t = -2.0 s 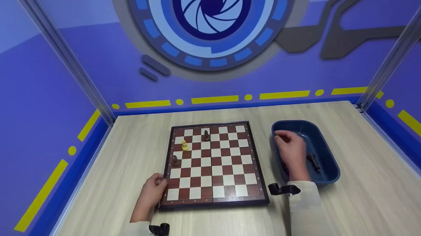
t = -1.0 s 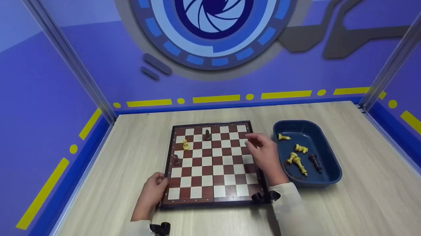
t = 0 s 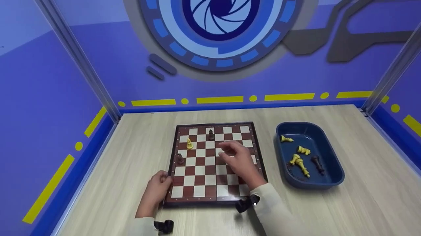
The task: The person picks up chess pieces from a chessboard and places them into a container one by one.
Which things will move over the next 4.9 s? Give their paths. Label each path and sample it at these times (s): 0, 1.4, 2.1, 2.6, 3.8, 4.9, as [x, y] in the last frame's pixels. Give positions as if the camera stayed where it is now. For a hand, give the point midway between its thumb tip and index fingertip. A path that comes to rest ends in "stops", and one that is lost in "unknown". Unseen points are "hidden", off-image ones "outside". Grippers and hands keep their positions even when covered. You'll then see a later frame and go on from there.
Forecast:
dark brown chess piece: [180, 159] [180, 159] [180, 159] [180, 158] [185, 157] [199, 155]
right hand: [221, 151] [192, 156] [180, 157] [179, 159] [185, 156] [199, 154]

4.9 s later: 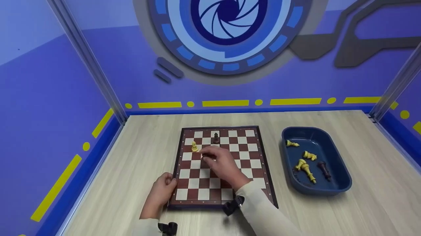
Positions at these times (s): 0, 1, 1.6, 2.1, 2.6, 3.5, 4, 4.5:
dark brown chess piece: [204, 158] [224, 154] [232, 150] [240, 147] [247, 145] [259, 141] [266, 140] [273, 140]
right hand: [204, 157] [226, 152] [233, 149] [242, 145] [249, 142] [261, 138] [269, 137] [277, 137]

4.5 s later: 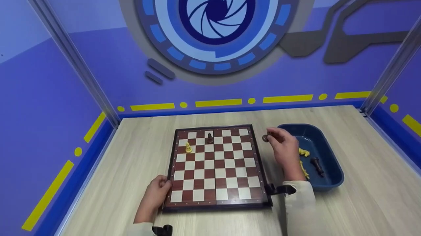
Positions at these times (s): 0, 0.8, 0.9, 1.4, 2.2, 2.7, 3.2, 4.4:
dark brown chess piece: [266, 138] [276, 138] [277, 138] [280, 139] [283, 142] [283, 144] hidden [293, 149]
right hand: [269, 135] [280, 134] [282, 135] [284, 136] [286, 138] [287, 141] [286, 140] [255, 134]

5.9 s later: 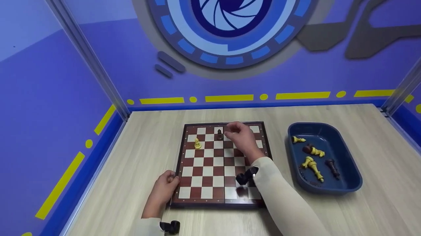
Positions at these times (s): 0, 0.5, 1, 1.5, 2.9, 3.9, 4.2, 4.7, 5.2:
dark brown chess piece: [220, 134] [220, 134] [219, 135] [220, 135] [227, 139] [241, 145] [246, 145] [252, 144] [260, 142]
right hand: [228, 132] [223, 133] [219, 134] [220, 133] [227, 137] [243, 143] [248, 141] [254, 141] [262, 138]

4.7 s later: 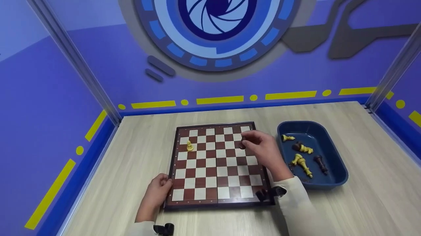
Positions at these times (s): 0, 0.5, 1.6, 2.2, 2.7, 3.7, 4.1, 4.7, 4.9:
dark brown chess piece: [243, 144] [250, 141] [273, 136] [281, 135] [286, 136] [289, 140] stops
right hand: [244, 141] [252, 137] [274, 131] [284, 129] [289, 130] stops

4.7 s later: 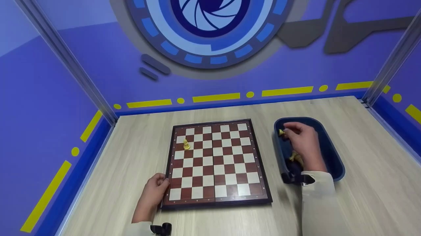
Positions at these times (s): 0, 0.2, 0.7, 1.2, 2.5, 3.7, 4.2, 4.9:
right hand: [286, 129] [284, 129] [279, 130] [270, 130] [242, 139] [216, 143] [208, 143] [197, 143]

